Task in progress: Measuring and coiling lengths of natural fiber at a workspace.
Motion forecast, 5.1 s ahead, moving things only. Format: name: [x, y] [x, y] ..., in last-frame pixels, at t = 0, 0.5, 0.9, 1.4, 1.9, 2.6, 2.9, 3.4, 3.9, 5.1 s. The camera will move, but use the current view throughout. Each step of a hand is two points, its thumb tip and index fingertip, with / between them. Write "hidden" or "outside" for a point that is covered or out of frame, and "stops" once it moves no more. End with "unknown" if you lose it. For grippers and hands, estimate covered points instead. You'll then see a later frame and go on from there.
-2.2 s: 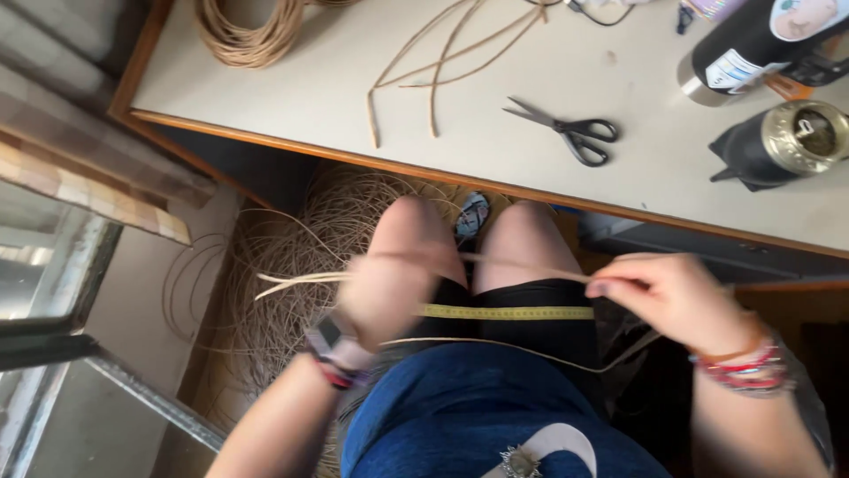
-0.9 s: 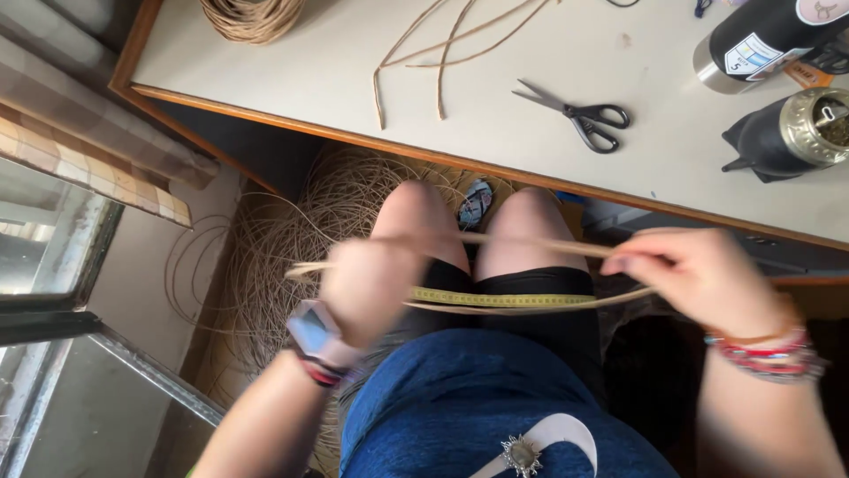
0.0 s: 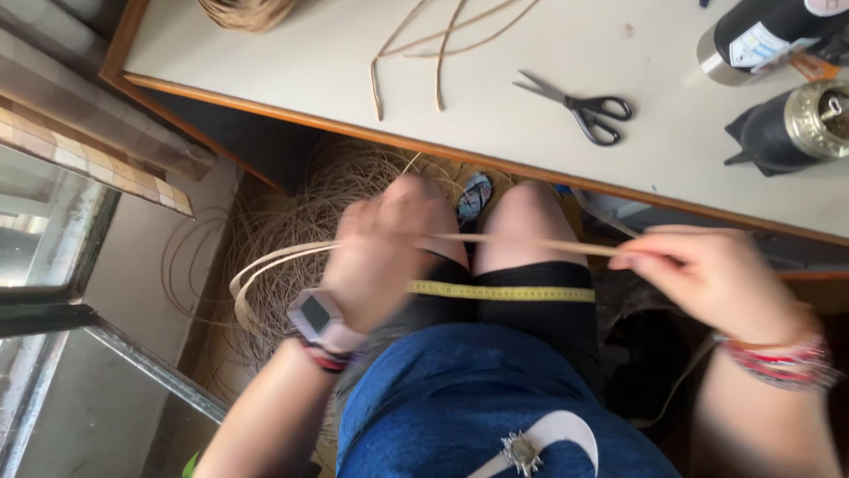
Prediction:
bunch of long tan fiber strands: [504, 240] [521, 233] [531, 259] [534, 269] [512, 251] [524, 268] [512, 234] [519, 232] [530, 265] [530, 278]
left hand: [414, 247]/[433, 203] [383, 237]/[369, 242] [480, 275]/[481, 284] [532, 288]/[525, 270] [442, 250]/[454, 235] [524, 300]/[523, 236] [386, 242]/[397, 245] [479, 247]/[483, 252] [527, 305]/[521, 271] [535, 287]/[519, 275]
right hand: [631, 259]/[613, 266] [688, 257]/[670, 267] [584, 268]/[581, 269] [543, 273]/[538, 281] [594, 259]/[581, 260] [542, 276]/[532, 274] [647, 244]/[634, 249] [560, 232]/[555, 235] [537, 268]/[530, 279] [537, 280]/[550, 290]

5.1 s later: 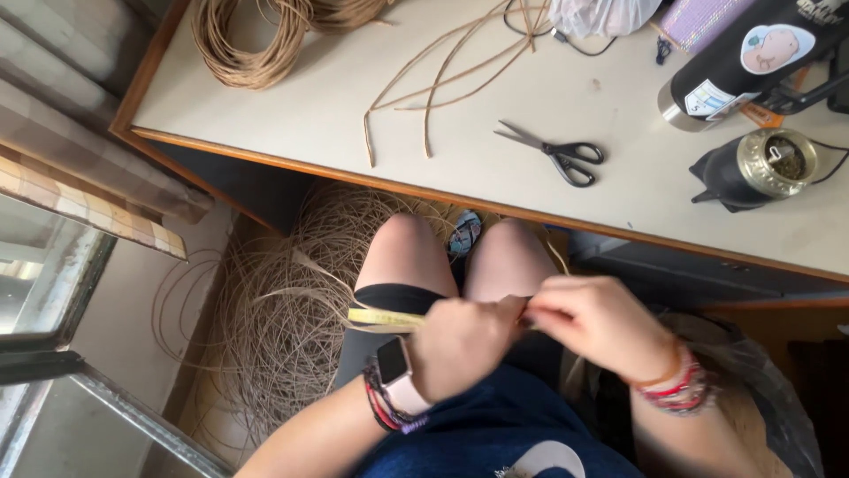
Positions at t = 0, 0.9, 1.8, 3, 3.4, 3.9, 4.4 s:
black-handled scissors: [553, 150] [553, 150] [553, 150] [553, 150] [553, 150] [521, 178] [514, 291]
bunch of long tan fiber strands: [523, 313] [491, 275] [511, 302] [530, 307] [491, 270] [442, 250] [440, 259]
left hand: [528, 322]/[512, 311] [365, 295]/[372, 300] [491, 315]/[494, 300] [540, 329]/[539, 268] [485, 279]/[487, 279] [434, 259]/[439, 268] [440, 266]/[444, 269]
right hand: [529, 315]/[542, 324] [608, 284]/[597, 287] [522, 304]/[516, 304] [533, 309]/[533, 315] [572, 203]/[571, 179] [544, 204]/[537, 170] [524, 341]/[501, 314]

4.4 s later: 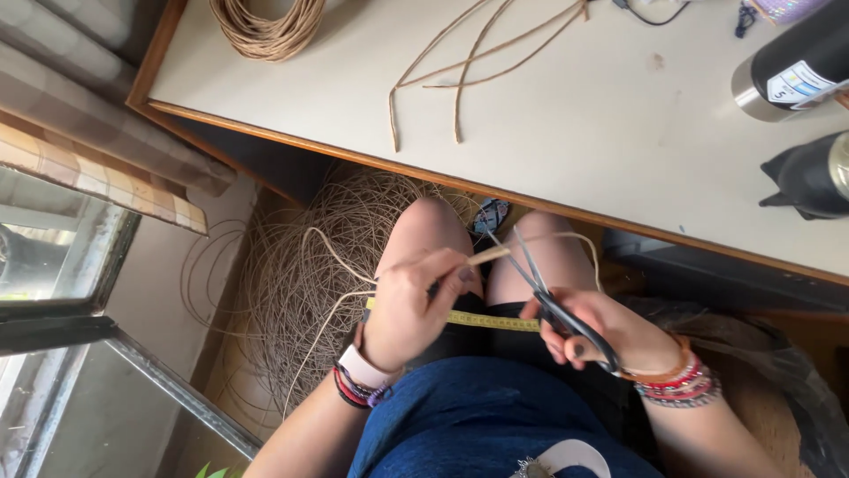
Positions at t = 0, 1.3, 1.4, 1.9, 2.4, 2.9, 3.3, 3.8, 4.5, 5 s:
black-handled scissors: [553, 308] [592, 163] stops
bunch of long tan fiber strands: [471, 262] [508, 264] [498, 239] [521, 249] [467, 256] [541, 305] [515, 266] [534, 256] [524, 256] [538, 262]
left hand: [470, 269]/[475, 272] [510, 277]/[524, 293] [504, 252]/[523, 263] [523, 248]/[541, 246] [355, 207]/[368, 208] [505, 308]/[507, 307] [402, 260]/[416, 242] [397, 249]/[398, 254] [404, 267]/[405, 258] [394, 271]/[398, 274]
right hand: [557, 355]/[532, 319] [529, 269]/[511, 260] [526, 268]/[514, 291] [505, 269]/[490, 290] [610, 291]/[606, 315] [574, 307]/[581, 315] [635, 307]/[631, 313] [688, 290]/[697, 312] [646, 301]/[657, 313] [693, 293]/[701, 315]

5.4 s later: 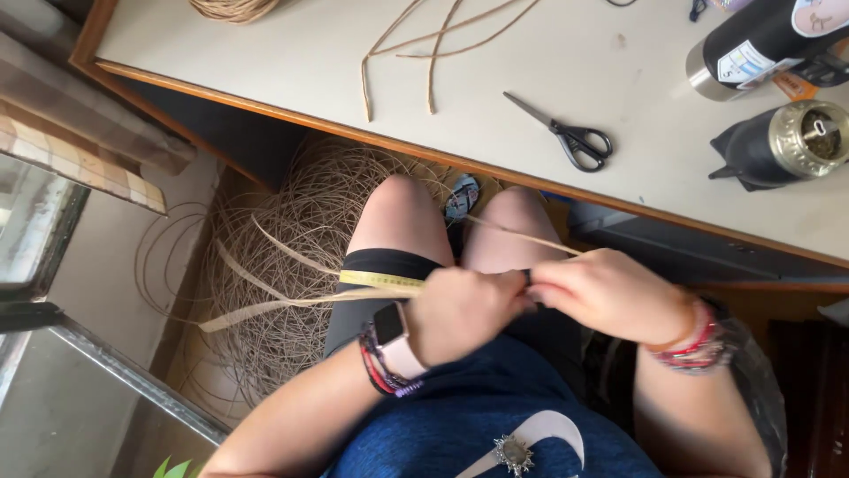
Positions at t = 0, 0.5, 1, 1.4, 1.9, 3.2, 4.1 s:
bunch of long tan fiber strands: [525, 283] [504, 280] [500, 242] [518, 251] [520, 276] [504, 248] [500, 255]
left hand: [517, 301]/[496, 287] [433, 254]/[422, 242] [362, 252]/[355, 257] [424, 257]/[429, 262] [513, 292]/[504, 273] [487, 257]/[477, 254] [379, 262]/[390, 266]
right hand: [544, 290]/[539, 291] [573, 285]/[566, 287] [649, 271]/[642, 284] [608, 268]/[600, 274] [538, 280]/[532, 279] [529, 245]/[514, 243] [616, 265]/[614, 276]

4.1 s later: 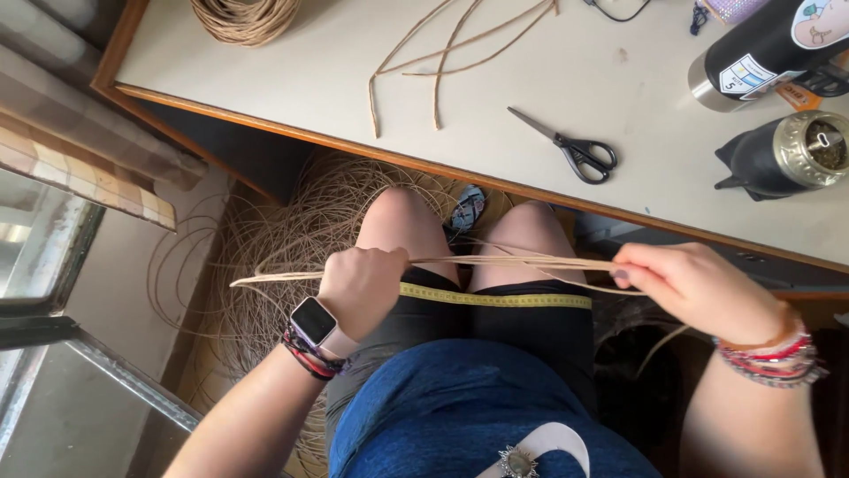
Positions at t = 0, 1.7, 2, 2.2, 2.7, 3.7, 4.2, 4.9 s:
bunch of long tan fiber strands: [507, 262] [507, 249] [523, 280] [507, 254] [517, 265] [521, 282] [513, 277] [456, 222]
left hand: [386, 270]/[397, 274] [383, 252]/[380, 259] [520, 297]/[512, 271] [401, 262]/[408, 249] [443, 268]/[444, 275] [527, 297]/[525, 254] [464, 280]/[460, 261] [458, 230]/[466, 250]
right hand: [624, 270]/[622, 281] [632, 267]/[626, 276] [544, 287]/[535, 285] [615, 269]/[609, 275] [579, 273]/[573, 280] [530, 287]/[535, 289] [573, 284]/[568, 285] [584, 170]/[579, 133]

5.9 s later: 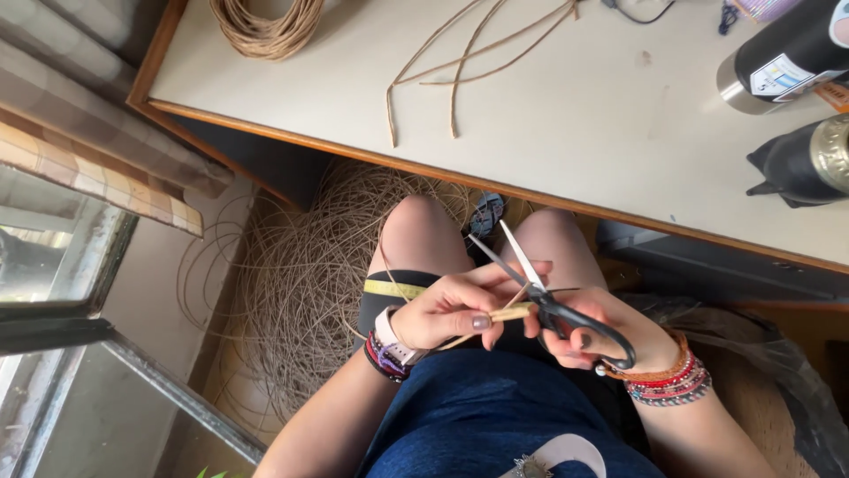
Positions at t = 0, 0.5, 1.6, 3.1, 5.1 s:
black-handled scissors: [548, 305] [589, 158] stops
bunch of long tan fiber strands: [496, 316] [479, 259] [510, 223] [514, 242] [532, 287]
left hand: [486, 327]/[491, 348] [476, 265]/[482, 291] [516, 224]/[540, 229] [396, 253]/[396, 247] [528, 312]/[519, 254]
right hand: [563, 337]/[539, 341] [605, 181]/[605, 157] [525, 263]/[507, 283] [643, 287]/[647, 295] [575, 303]/[590, 310]

